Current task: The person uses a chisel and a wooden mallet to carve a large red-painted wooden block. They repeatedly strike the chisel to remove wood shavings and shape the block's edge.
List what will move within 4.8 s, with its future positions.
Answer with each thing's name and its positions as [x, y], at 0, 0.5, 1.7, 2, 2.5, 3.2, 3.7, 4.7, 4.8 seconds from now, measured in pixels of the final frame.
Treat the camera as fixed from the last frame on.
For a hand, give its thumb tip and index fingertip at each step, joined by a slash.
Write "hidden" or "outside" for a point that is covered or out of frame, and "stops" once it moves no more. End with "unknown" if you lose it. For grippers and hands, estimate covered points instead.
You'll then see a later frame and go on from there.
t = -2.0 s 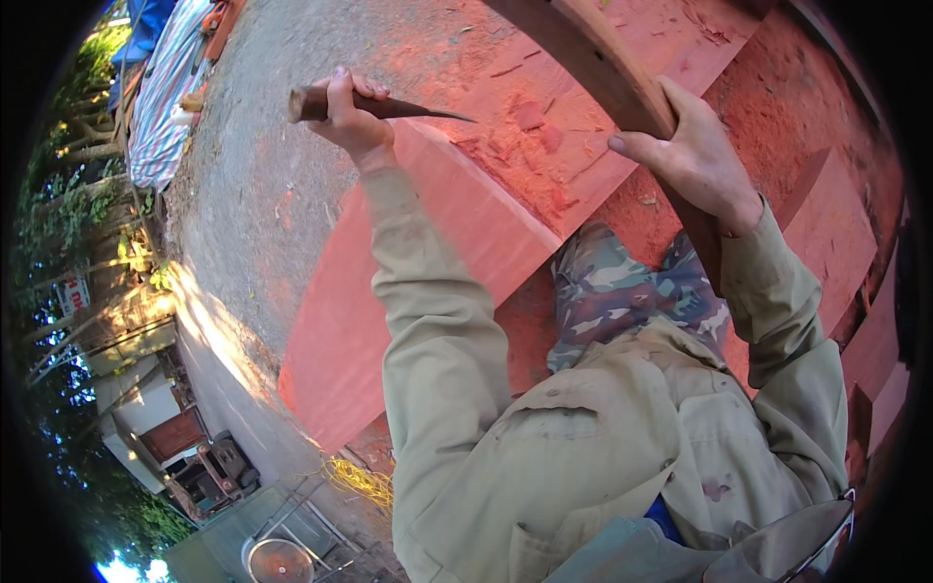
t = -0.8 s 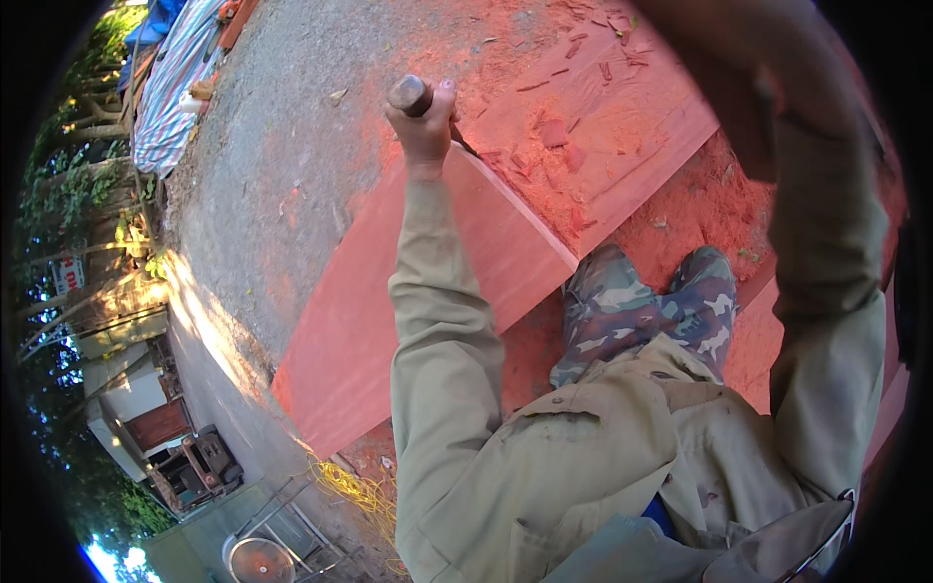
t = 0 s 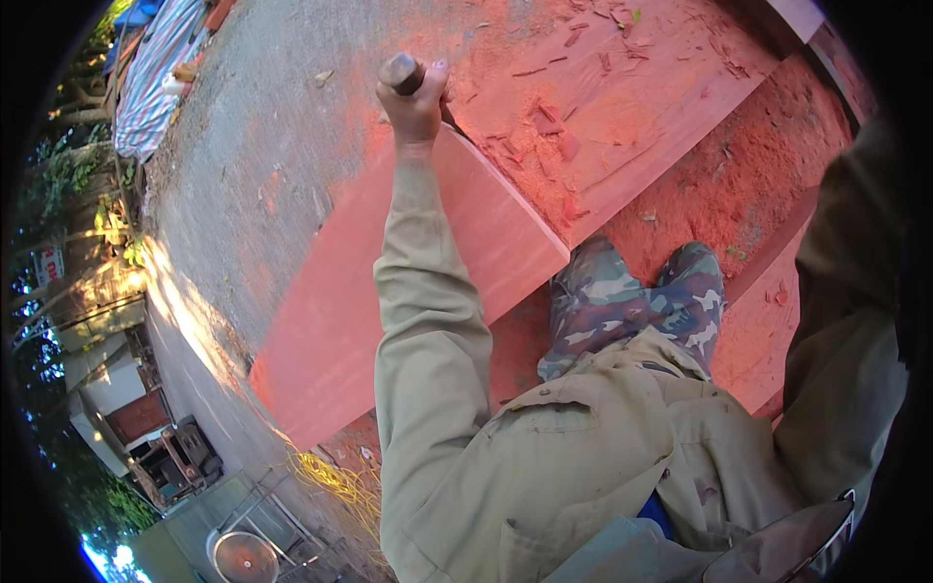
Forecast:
metal chisel with dark wooden handle: [429, 99] [397, 86] [445, 117] [414, 79] [433, 89] [398, 68] [415, 85] stops
long wooden mallet bar: [598, 51] [617, 82] [617, 74] [686, 121] [674, 98] [650, 59] outside [617, 24] [439, 22]
left hand: [443, 58]/[434, 80] [355, 42]/[364, 58] [443, 70]/[439, 85] [398, 33]/[397, 52] [444, 49]/[437, 70] [376, 29]/[376, 45] [421, 50]/[416, 67] [408, 45]/[407, 62] [396, 41]/[397, 54]
right hand: outside [614, 132]/[634, 101] [637, 139]/[645, 84] [669, 164]/[680, 129] outside [600, 70]/[606, 19] outside outside outside

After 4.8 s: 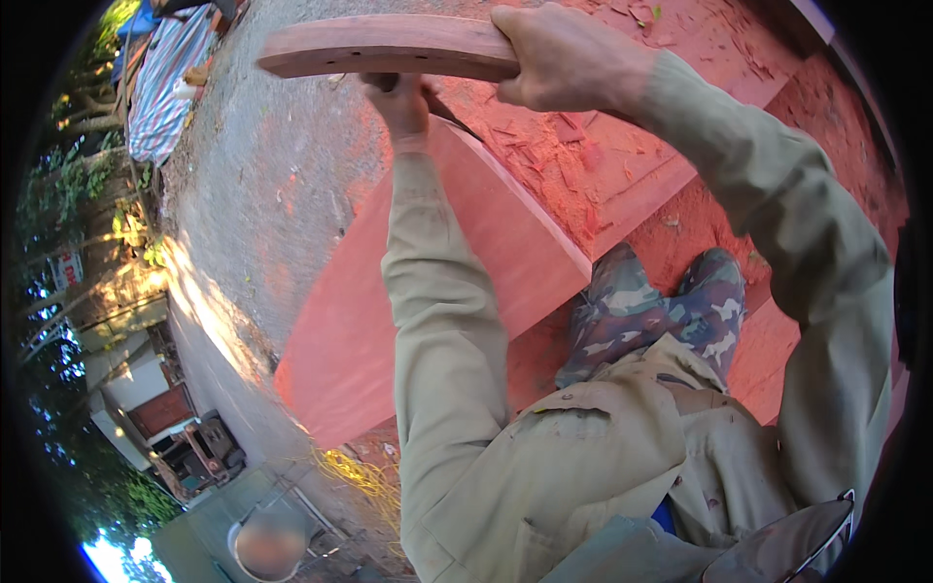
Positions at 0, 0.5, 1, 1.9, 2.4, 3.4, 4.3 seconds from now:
metal chisel with dark wooden handle: [426, 99] [446, 110] [446, 120] [445, 271] [594, 324] [677, 185] [662, 164]
long wooden mallet bar: [445, 48] [792, 125] [533, 95] [715, 262] [716, 261] [763, 275] [813, 223]
left hand: [405, 55]/[406, 68] [443, 60]/[439, 85] [393, 66]/[399, 76] [476, 233]/[437, 213] [629, 317]/[605, 285] [760, 132]/[733, 100] [724, 158]/[707, 142]
right hand: [503, 19]/outside [695, 34]/outside [613, 169]/[631, 125] [712, 283]/[707, 279] [711, 285]/[709, 282] [752, 313]/[748, 299] [796, 259]/[789, 249]

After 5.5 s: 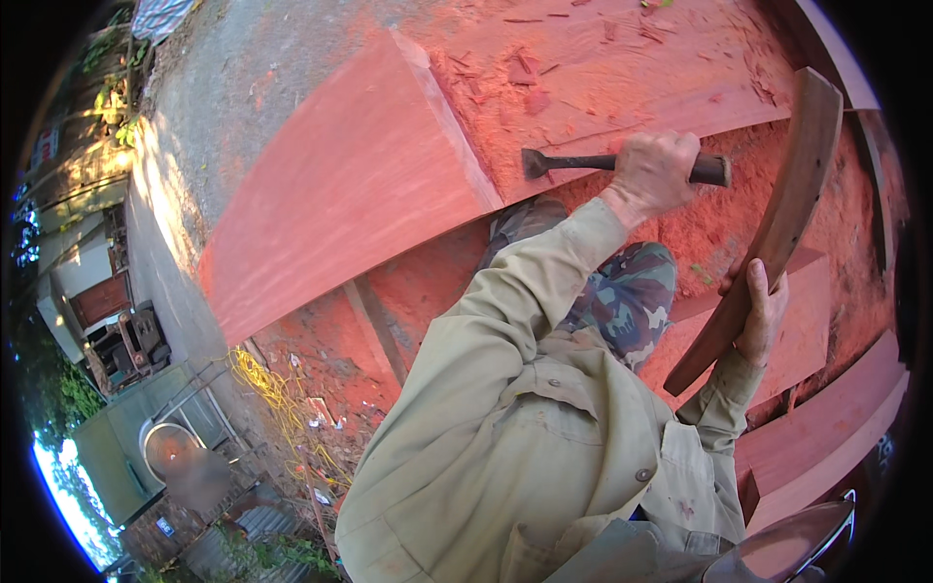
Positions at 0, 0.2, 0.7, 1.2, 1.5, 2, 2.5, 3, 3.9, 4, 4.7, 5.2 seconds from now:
metal chisel with dark wooden handle: [624, 165] [621, 164] [613, 161] [612, 162] [609, 164] [603, 163] [623, 184] [615, 195] [605, 195] [606, 193] [622, 225] [607, 218]
long wooden mallet bar: [780, 233] [791, 236] [742, 206] [782, 218] [734, 214] [765, 228] [764, 244] [775, 262] [726, 249] [769, 264] [723, 259] [758, 288]
left hand: [688, 166]/[681, 157] [682, 164]/[674, 155] [677, 159]/[667, 152] [674, 161]/[667, 153] [667, 164]/[660, 157] [662, 163]/[656, 157] [681, 192]/[678, 183] [676, 206]/[670, 200] [664, 204]/[656, 200] [663, 202]/[655, 198] [689, 218]/[682, 206] [663, 246]/[659, 233]
right hand: [756, 260]/[751, 255] [770, 256]/[763, 254] [721, 239]/[730, 234] [754, 232]/[756, 234] [720, 237]/[726, 241] [736, 239]/[735, 240] [743, 255]/[741, 256] [752, 279]/[750, 275] [707, 276]/[715, 269] [734, 274]/[738, 270] [703, 266]/[706, 263] [732, 308]/[731, 307]

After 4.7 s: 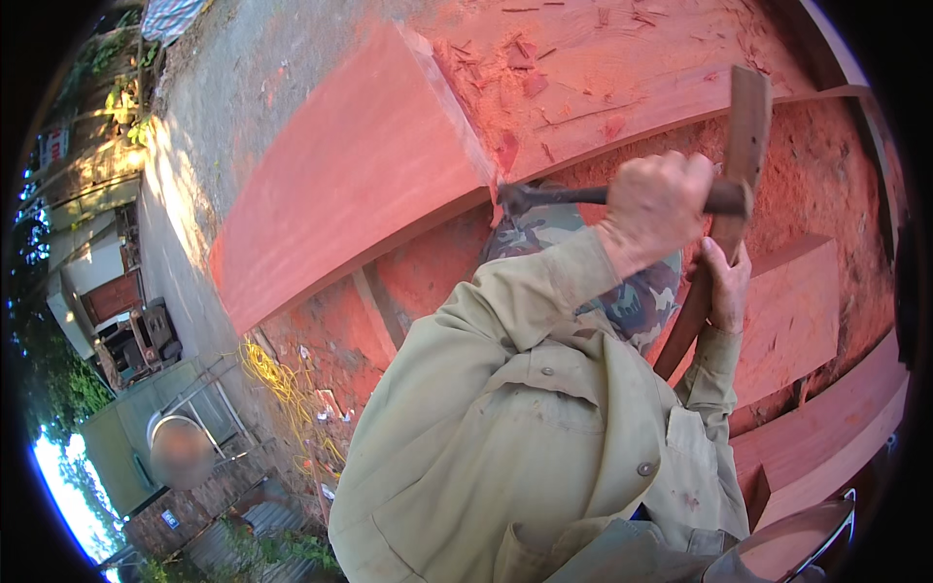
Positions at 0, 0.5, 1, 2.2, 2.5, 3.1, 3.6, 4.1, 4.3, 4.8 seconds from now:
metal chisel with dark wooden handle: [621, 197] [608, 194] [607, 198] [611, 114] [603, 96] [590, 81] [584, 79] [591, 86] stops
long wooden mallet bar: [726, 233] [763, 261] [763, 271] [759, 226] [797, 193] [820, 140] [751, 79] [792, 92] [716, 100] [728, 116]
left hand: [687, 188]/[679, 175] [665, 221]/[660, 208] [665, 224]/[661, 215] [679, 114]/[666, 103] [665, 82]/[649, 73] [647, 54]/[631, 49] [640, 52]/[623, 47] [647, 64]/[632, 58] [645, 64]/[632, 60] [639, 69]/[625, 65]
right hand: [706, 240]/[709, 239] [737, 282]/[737, 282] [720, 280]/[726, 279] [734, 249]/[736, 249] [769, 215]/[770, 215] [799, 155]/[797, 157] [747, 112]/[754, 110] [777, 104]/[777, 114] [724, 121]/[728, 117] [719, 129]/[726, 130]

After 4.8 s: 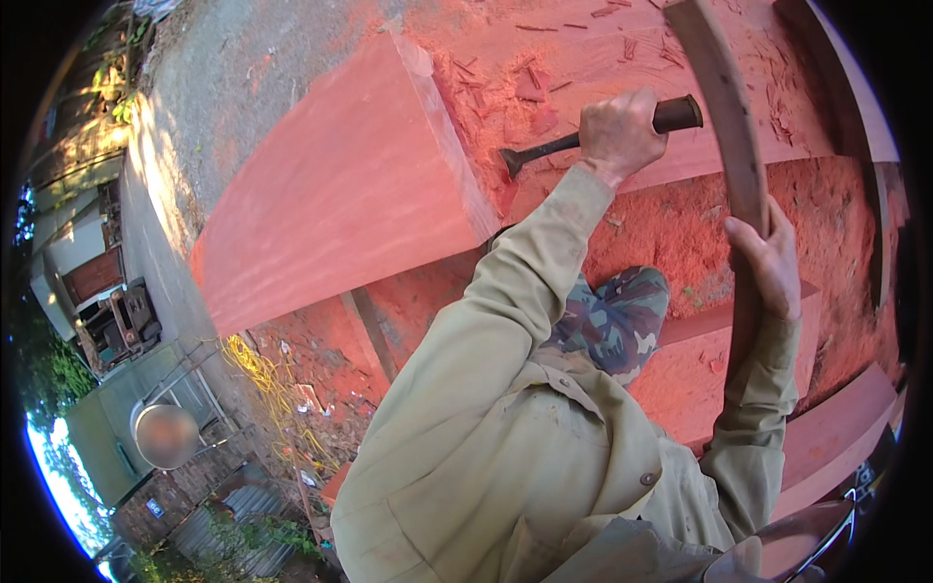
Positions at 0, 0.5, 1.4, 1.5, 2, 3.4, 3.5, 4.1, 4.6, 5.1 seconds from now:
metal chisel with dark wooden handle: [599, 136] [594, 136] [671, 136] [690, 142] [618, 165] [608, 182] [610, 179] [605, 179] [601, 173] [592, 178]
long wooden mallet bar: [746, 197] [774, 196] [769, 259] [768, 260] [768, 257] [741, 207] [762, 207] [732, 222] [748, 221] [719, 244]
left hand: [661, 119]/[646, 113] [654, 121]/[642, 116] [734, 166]/[722, 153] [751, 161]/[738, 146] [681, 153]/[671, 144] [668, 176]/[660, 165] [669, 172]/[661, 162] [662, 173]/[654, 164] [661, 164]/[650, 159] [651, 172]/[644, 161]
right hand: [734, 212]/[739, 208] [738, 208]/[739, 208] [754, 263]/[750, 267] [753, 265]/[750, 269] [753, 262]/[749, 266] [740, 261]/[746, 253] [735, 256]/[740, 251] [711, 271]/[720, 254] [728, 249]/[735, 243] [700, 275]/[706, 262]

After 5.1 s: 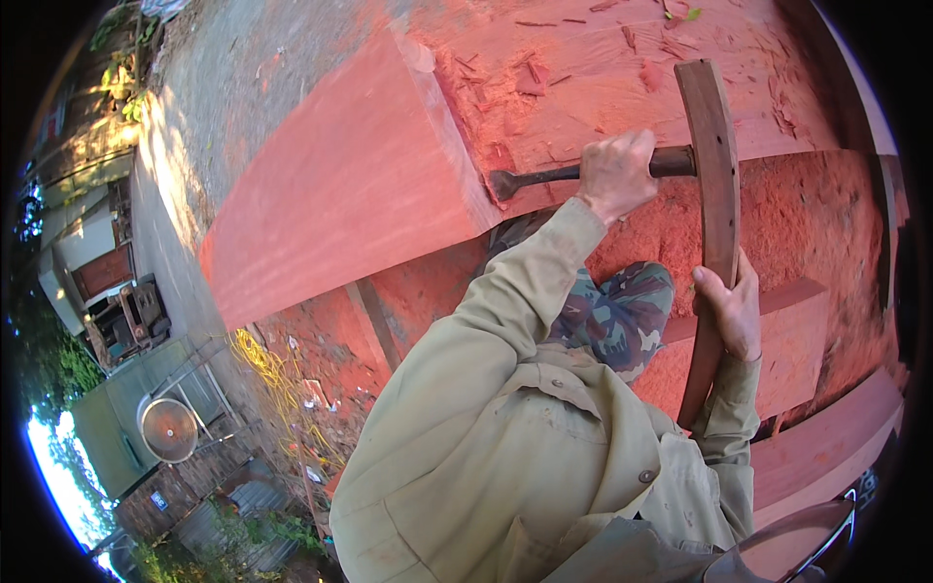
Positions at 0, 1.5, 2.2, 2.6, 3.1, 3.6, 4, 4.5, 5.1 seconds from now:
metal chisel with dark wooden handle: [592, 171] [575, 74] [362, 165] [365, 163] [376, 165] [384, 160] [383, 141] [621, 63] [699, 81]
long wooden mallet bar: [720, 236] [749, 206] [720, 80] [709, 81] [722, 93] [734, 100] [733, 84] [740, 96] [780, 165]
left hand: [652, 164]/[644, 153] [600, 79]/[584, 73] [401, 147]/[369, 134] [407, 155]/[363, 126] [412, 173]/[361, 134] [420, 165]/[367, 129] [415, 136]/[378, 105] [690, 35]/[667, 4] [773, 84]/[761, 65]
right hand: [701, 267]/[708, 255] [725, 227]/[733, 223] [724, 118]/[751, 123] [723, 128]/[744, 115] [732, 138]/[755, 126] [740, 144]/[765, 134] [742, 134]/[768, 132] [733, 113]/[757, 115] [776, 143]/[771, 139]

